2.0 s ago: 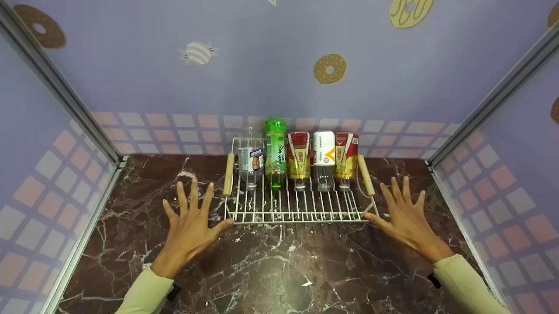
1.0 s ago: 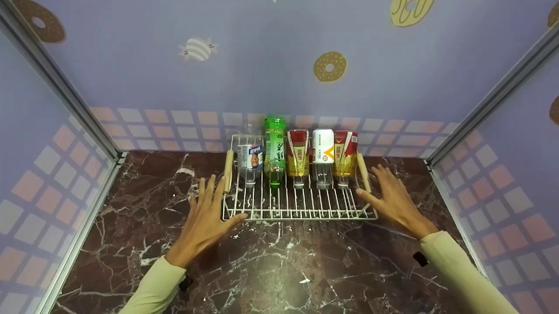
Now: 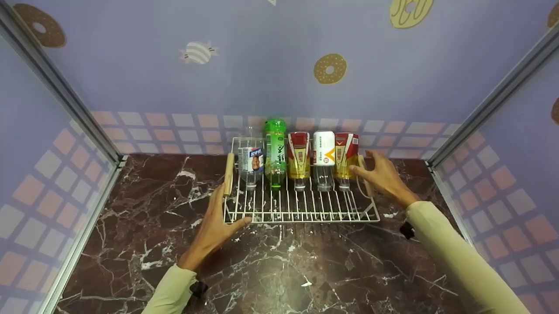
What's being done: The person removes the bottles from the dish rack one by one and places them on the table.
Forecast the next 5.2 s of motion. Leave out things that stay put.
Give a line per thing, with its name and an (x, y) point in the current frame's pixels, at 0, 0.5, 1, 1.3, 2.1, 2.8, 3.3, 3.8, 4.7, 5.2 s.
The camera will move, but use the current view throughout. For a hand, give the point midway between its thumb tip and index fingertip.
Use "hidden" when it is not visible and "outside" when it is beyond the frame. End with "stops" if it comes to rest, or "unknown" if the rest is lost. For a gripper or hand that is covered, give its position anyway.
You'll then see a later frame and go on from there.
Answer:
red and gold labeled bottle: (346, 159) (346, 159) (346, 158) (345, 158) (347, 156) (351, 158) (349, 164) (349, 167) (339, 180) (328, 192)
right hand: (355, 155) (349, 149) (343, 148) (342, 148) (347, 143) (352, 145) (351, 151) (349, 154) (337, 171) (326, 183)

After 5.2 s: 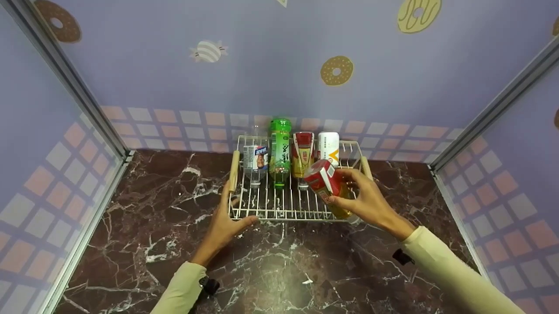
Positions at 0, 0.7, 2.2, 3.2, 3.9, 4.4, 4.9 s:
red and gold labeled bottle: (332, 191) (318, 204) (306, 228) (303, 235) (302, 241) (300, 245) (298, 248)
left hand: (240, 195) (240, 195) (234, 198) (246, 208) (265, 222) (277, 232) (283, 240)
right hand: (329, 182) (316, 201) (302, 224) (299, 232) (296, 237) (294, 243) (292, 247)

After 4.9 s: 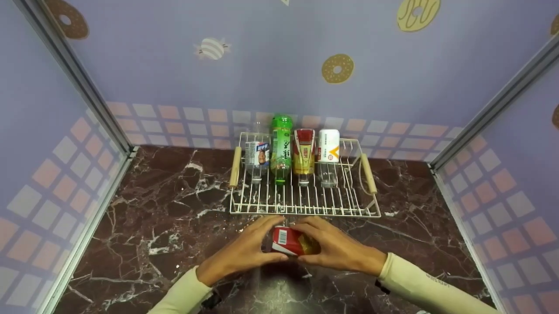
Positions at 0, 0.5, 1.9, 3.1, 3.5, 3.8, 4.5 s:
red and gold labeled bottle: (298, 242) (296, 244) (294, 244) (264, 224) (236, 207) (221, 204) (206, 199)
left hand: (283, 233) (289, 239) (293, 244) (257, 227) (233, 212) (222, 208) (206, 203)
right hand: (292, 241) (290, 241) (288, 244) (314, 210) (323, 201) (327, 198) (332, 193)

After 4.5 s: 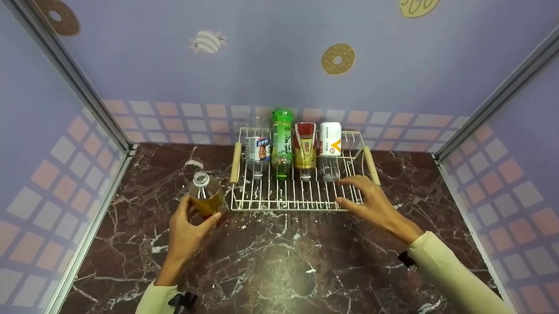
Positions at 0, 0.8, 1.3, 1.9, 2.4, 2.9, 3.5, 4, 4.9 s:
red and gold labeled bottle: (207, 197) (205, 188) (205, 176) (203, 172) (203, 168) stops
left hand: (207, 200) (203, 188) (203, 177) (202, 171) (202, 168) (199, 173) (195, 182) (213, 189) (239, 188)
right hand: (335, 188) (336, 183) (338, 183) (339, 183) (340, 185) (343, 185) (345, 182) (344, 179) (343, 172)

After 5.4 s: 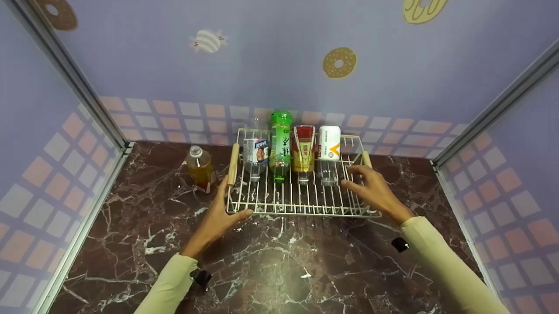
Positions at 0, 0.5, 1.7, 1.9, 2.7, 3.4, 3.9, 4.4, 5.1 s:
clear bottle with white and orange label: (329, 155) (329, 155) (329, 156) (329, 155) (328, 153) (330, 155) (332, 167) (330, 177) (326, 191)
right hand: (342, 171) (336, 165) (327, 160) (326, 160) (326, 160) (332, 165) (336, 176) (338, 187) (335, 200)

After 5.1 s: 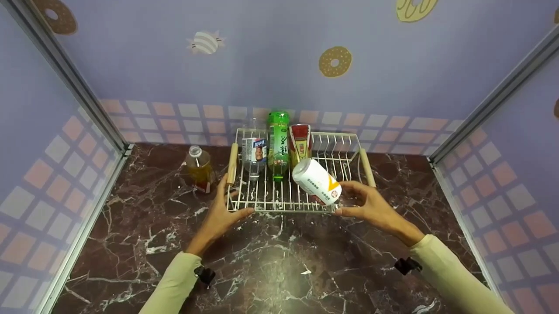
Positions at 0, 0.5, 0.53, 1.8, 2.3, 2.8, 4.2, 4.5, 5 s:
clear bottle with white and orange label: (324, 188) (321, 198) (321, 198) (313, 212) (312, 217) (311, 220) (308, 234) (308, 238) (306, 243)
left hand: (237, 187) (235, 189) (234, 189) (236, 194) (244, 198) (249, 199) (297, 233) (299, 238) (303, 243)
right hand: (334, 196) (332, 204) (332, 205) (327, 213) (326, 215) (325, 218) (320, 227) (318, 230) (314, 236)

